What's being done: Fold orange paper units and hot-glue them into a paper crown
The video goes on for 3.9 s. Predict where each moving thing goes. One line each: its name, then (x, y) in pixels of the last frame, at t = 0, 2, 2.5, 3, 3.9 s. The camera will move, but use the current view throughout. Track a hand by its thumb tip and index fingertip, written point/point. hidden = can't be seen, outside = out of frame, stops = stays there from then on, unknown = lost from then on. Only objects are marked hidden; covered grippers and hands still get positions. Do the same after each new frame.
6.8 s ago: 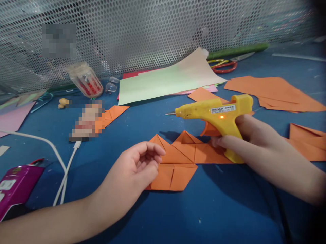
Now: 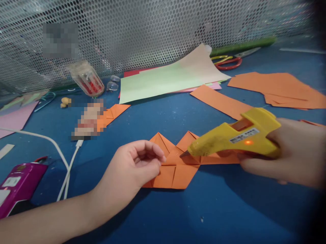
yellow hot glue gun: hidden hidden hidden (261, 144) (230, 149)
left hand: (161, 166)/(161, 164) (185, 204)/(183, 177) (184, 208)/(182, 177) (185, 209)/(184, 178) (189, 211)/(183, 178)

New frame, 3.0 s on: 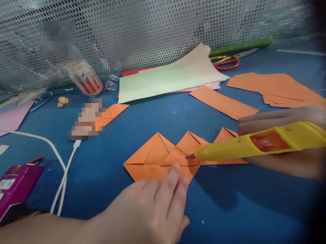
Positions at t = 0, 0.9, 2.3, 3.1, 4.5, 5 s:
yellow hot glue gun: (261, 144) (231, 150) (241, 143) (265, 151) (246, 153) (256, 144)
right hand: (232, 153)/(251, 146) (200, 157)/(229, 160) (218, 147)/(232, 152) (256, 157)/(243, 154) (229, 155)/(233, 156) (230, 142)/(247, 148)

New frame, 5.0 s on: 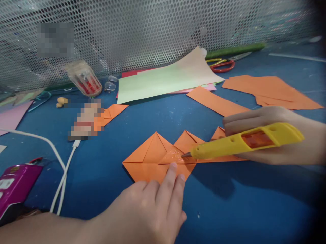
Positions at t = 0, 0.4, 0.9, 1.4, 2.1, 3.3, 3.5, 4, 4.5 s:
yellow hot glue gun: (247, 142) (242, 141) (235, 140) (232, 147) (240, 142) (225, 139) (225, 139) (225, 143) (227, 142)

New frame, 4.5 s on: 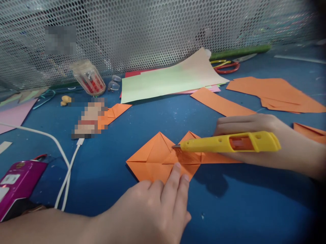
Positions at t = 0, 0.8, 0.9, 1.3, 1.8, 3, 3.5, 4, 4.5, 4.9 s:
yellow hot glue gun: (233, 143) (236, 140) (236, 140) (245, 140) (254, 139) (272, 94) (242, 97) (242, 106) stops
folded orange paper unit: (159, 159) (159, 159) (159, 159) (159, 159) (159, 159) (159, 159) (159, 159) (159, 159) (162, 151) (168, 153)
left hand: (189, 208)/(183, 177) (189, 206)/(182, 177) (188, 206)/(182, 177) (190, 206)/(183, 177) (190, 206)/(183, 176) (192, 206)/(184, 177) (189, 207)/(183, 176) (183, 193)/(184, 177) (159, 186)/(179, 177) (165, 166)/(156, 177)
right hand: (215, 145)/(223, 150) (219, 146)/(227, 148) (220, 145)/(227, 148) (227, 145)/(231, 149) (235, 145)/(236, 148) (229, 106)/(230, 117) (218, 108)/(246, 119) (221, 116)/(229, 117) (197, 157)/(187, 148) (198, 158)/(190, 153)

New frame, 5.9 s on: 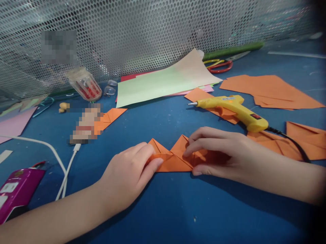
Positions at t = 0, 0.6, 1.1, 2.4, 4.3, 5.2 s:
yellow hot glue gun: (232, 106) (232, 106) (232, 106) (232, 106) (218, 103) (229, 104)
folded orange paper unit: (162, 157) (161, 156) (160, 157) (150, 152) (150, 152) (157, 154)
folded orange paper unit: (108, 118) (108, 118) (108, 118) (108, 118) (108, 118) (114, 115)
left hand: (155, 154)/(145, 171) (155, 151)/(147, 161) (152, 153)/(156, 155) (203, 240)/(174, 166) (189, 236)/(175, 174) (113, 119)/(111, 108)
right hand: (190, 171)/(185, 160) (189, 168)/(175, 154) (188, 167)/(179, 159) (198, 180)/(187, 181) (212, 118)/(214, 127) (219, 119)/(217, 144)

